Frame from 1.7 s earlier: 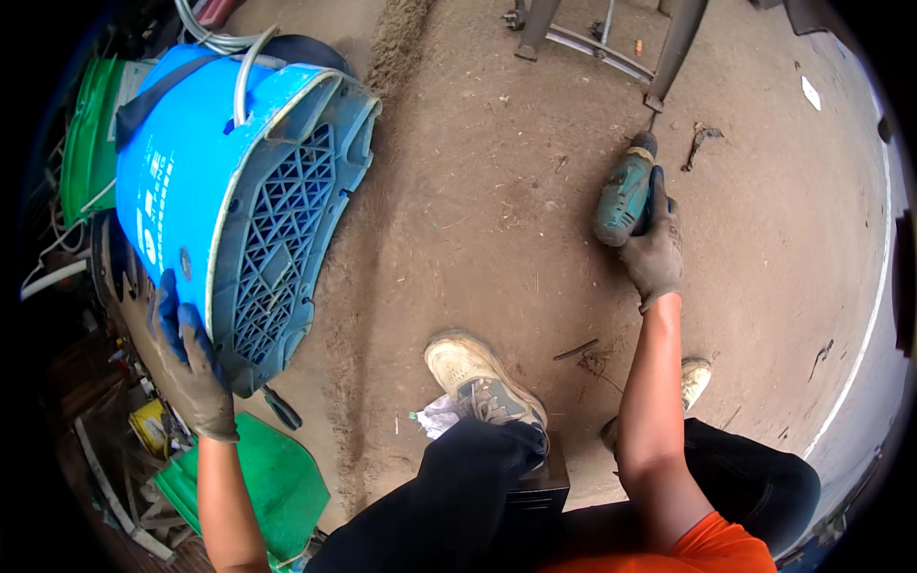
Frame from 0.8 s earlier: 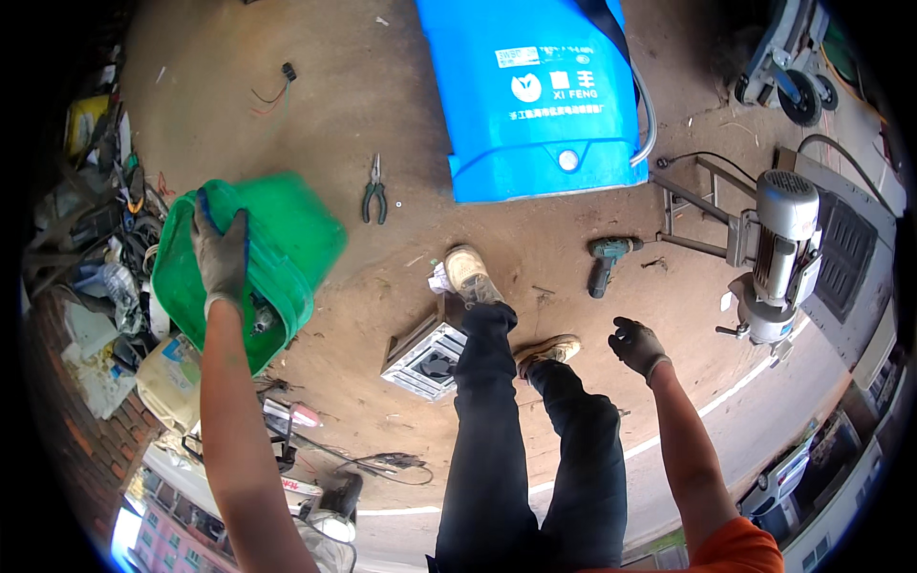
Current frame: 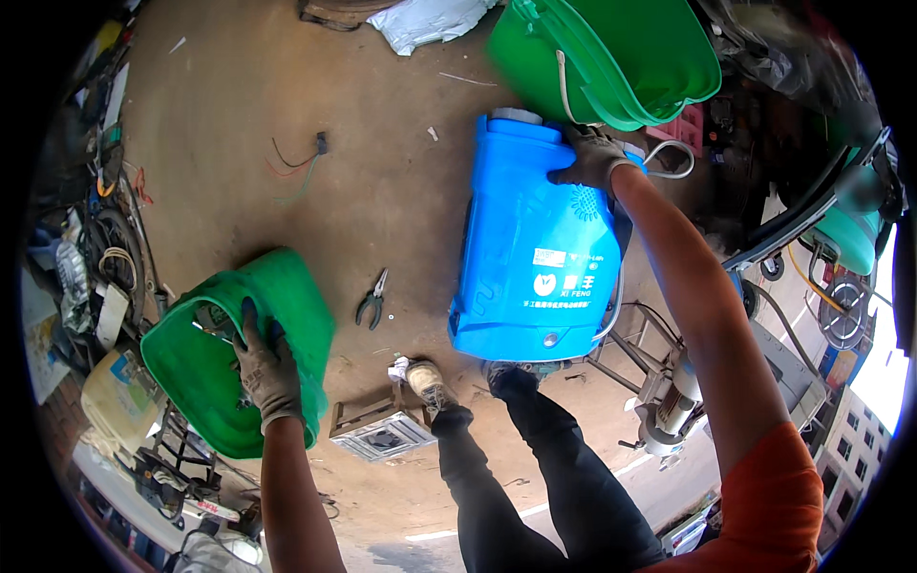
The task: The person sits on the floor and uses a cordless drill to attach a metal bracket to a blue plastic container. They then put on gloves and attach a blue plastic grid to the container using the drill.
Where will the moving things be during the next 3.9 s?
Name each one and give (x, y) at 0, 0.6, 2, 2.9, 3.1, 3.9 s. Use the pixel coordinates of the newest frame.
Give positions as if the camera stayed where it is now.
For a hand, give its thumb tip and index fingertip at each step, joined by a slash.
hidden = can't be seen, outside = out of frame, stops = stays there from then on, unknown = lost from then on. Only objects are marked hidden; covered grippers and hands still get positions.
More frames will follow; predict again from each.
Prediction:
teal cordless drill: (543, 368) (543, 368) (543, 368) (547, 369) (544, 361) (460, 396)
left hand: (274, 330)/(245, 300) (274, 332)/(244, 305) (481, 461)/(474, 438) (481, 388)/(477, 386) (475, 381)/(471, 378) (422, 328)/(438, 325)
right hand: (559, 169)/(567, 123) (472, 247)/(468, 226) (496, 445)/(488, 441) (529, 382)/(550, 377) (528, 370)/(549, 366) (452, 401)/(457, 383)

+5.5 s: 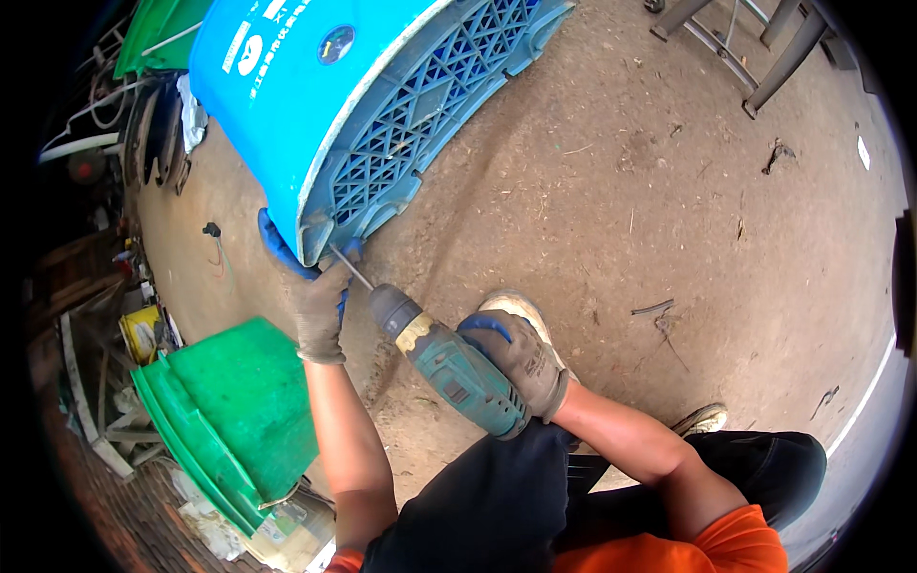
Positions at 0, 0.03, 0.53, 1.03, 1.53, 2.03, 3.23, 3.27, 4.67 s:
teal cordless drill: (456, 370) (455, 369) (452, 370) (451, 367) (446, 368) (594, 276) (648, 289) (639, 286) (633, 290)
blue plastic sprayer tank: (351, 89) (351, 88) (353, 87) (352, 86) (344, 82) (268, 66) stops
left hand: (354, 247)/(271, 208) (357, 246)/(268, 209) (359, 241)/(286, 206) (359, 244)/(287, 217) (358, 242)/(289, 209) (326, 253)/(331, 222) (325, 202)/(329, 183) stops
right hand: (473, 376)/(460, 334) (473, 376)/(461, 334) (470, 373)/(457, 331) (467, 366)/(455, 328) (475, 354)/(456, 317) (601, 339)/(606, 280) (651, 339)/(657, 316) (650, 339)/(655, 317) (649, 339)/(651, 321)

